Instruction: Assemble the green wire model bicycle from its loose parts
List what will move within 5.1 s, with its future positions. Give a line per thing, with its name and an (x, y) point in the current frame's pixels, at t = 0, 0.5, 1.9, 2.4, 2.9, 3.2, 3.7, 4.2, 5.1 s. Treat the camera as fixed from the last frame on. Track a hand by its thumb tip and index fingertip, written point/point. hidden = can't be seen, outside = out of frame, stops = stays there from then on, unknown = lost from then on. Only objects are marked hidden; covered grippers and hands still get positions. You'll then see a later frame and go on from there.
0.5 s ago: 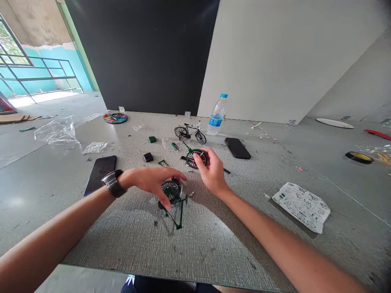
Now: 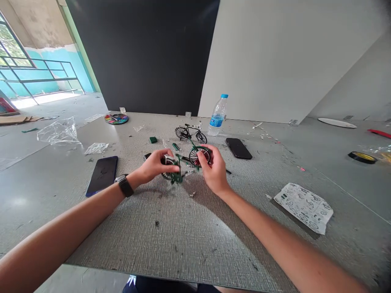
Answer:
green bicycle front fork with wheel: (199, 156) (195, 160) (196, 159) (195, 162) (202, 159) (200, 162) (197, 161) (195, 163) (194, 166)
green bicycle frame with rear wheel: (172, 168) (167, 158) (171, 161) (169, 161) (171, 161) (173, 165) (173, 166) (170, 169) (169, 177)
left hand: (181, 169)/(172, 161) (172, 152)/(166, 145) (175, 155)/(171, 151) (175, 155)/(171, 150) (177, 158)/(173, 153) (179, 163)/(176, 155) (177, 158)/(181, 156) (176, 163)/(179, 160) (173, 169)/(188, 156)
right hand: (199, 153)/(200, 147) (194, 157)/(195, 152) (193, 157)/(194, 152) (183, 173)/(190, 152) (195, 153)/(192, 161) (193, 155)/(192, 161) (193, 157)/(192, 155) stops

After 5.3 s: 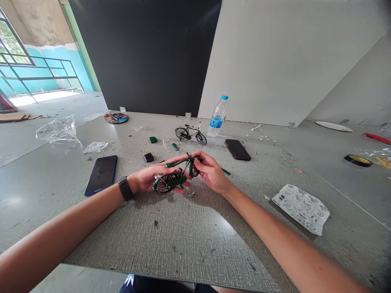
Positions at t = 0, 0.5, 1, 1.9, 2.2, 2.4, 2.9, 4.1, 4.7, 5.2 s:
green bicycle front fork with wheel: (194, 167) (188, 163) (189, 167) (190, 169) (189, 165) (189, 164) (187, 163) (184, 160) (180, 160) (180, 158)
green bicycle frame with rear wheel: (170, 179) (172, 183) (173, 182) (169, 179) (168, 180) (169, 180) (166, 179) (164, 176) stops
small black screwdriver: (226, 172) (226, 172) (226, 172) (226, 172) (226, 172) (226, 172) (226, 172) hidden (217, 166) (214, 166)
left hand: (175, 171)/(188, 157) (180, 172)/(188, 155) (181, 170)/(187, 158) (176, 163)/(186, 157) (175, 163)/(189, 156) (176, 164)/(188, 155) (173, 165)/(184, 151) (173, 167)/(182, 152) (173, 168)/(179, 152) (172, 168)/(179, 152)
right hand: (192, 160)/(190, 159) (184, 166)/(186, 153) (183, 170)/(178, 158) (190, 161)/(184, 171) (187, 164)/(181, 160) (186, 166)/(181, 159) (184, 169)/(184, 150) (196, 157)/(195, 152) (220, 164)/(219, 163) (216, 166)/(217, 166)

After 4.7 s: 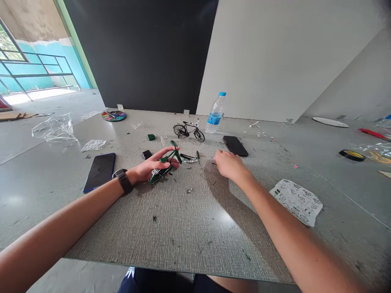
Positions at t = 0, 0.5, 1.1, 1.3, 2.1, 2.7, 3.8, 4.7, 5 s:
green bicycle front fork with wheel: (178, 156) (178, 155) (158, 133) (158, 134) (161, 136) (161, 136) (156, 132) (174, 147) (175, 147)
green bicycle frame with rear wheel: (161, 171) (162, 170) (143, 149) (142, 150) (144, 152) (144, 153) (143, 149) (173, 173) (173, 174)
left hand: (171, 165)/(177, 149) (170, 164)/(177, 148) (147, 139)/(154, 124) (148, 138)/(154, 125) (148, 142)/(157, 127) (148, 142)/(157, 127) (147, 137)/(152, 124) (186, 177)/(186, 152) (187, 178)/(186, 152)
right hand: (219, 160)/(218, 159) (214, 162)/(215, 162) (201, 161)/(194, 161) (197, 161)/(191, 163) (198, 160)/(193, 161) (200, 159)/(196, 160) (186, 190)/(186, 187) (190, 153)/(188, 151) (189, 154)/(187, 152)

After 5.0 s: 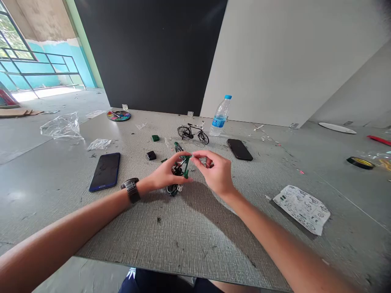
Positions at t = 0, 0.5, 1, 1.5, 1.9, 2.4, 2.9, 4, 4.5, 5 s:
green bicycle front fork with wheel: (180, 150) (180, 151) (180, 150) (178, 149) (178, 149) (179, 149) (179, 151) (183, 155) (190, 164) (189, 164)

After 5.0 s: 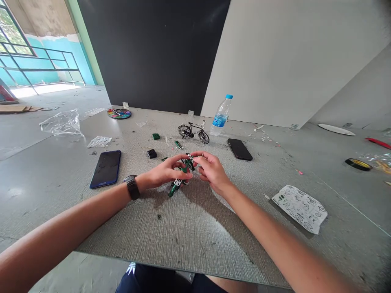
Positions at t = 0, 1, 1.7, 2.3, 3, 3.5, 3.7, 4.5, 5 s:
left hand: (192, 176)/(194, 160) (189, 168)/(188, 155) (190, 170)/(188, 155) (191, 173)/(190, 157) (191, 174)/(189, 158) (192, 176)/(193, 150) (192, 175)/(194, 151) stops

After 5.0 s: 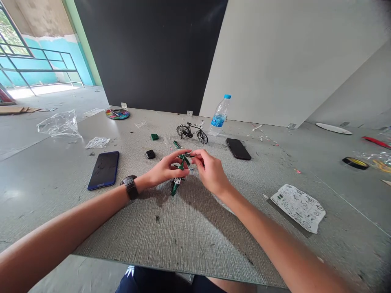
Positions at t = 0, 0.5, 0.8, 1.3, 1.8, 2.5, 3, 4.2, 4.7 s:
right hand: (193, 158)/(190, 156) (191, 159)/(190, 161) (191, 160)/(186, 157) (192, 162)/(190, 165) (191, 160)/(186, 158) (191, 158)/(194, 161) stops

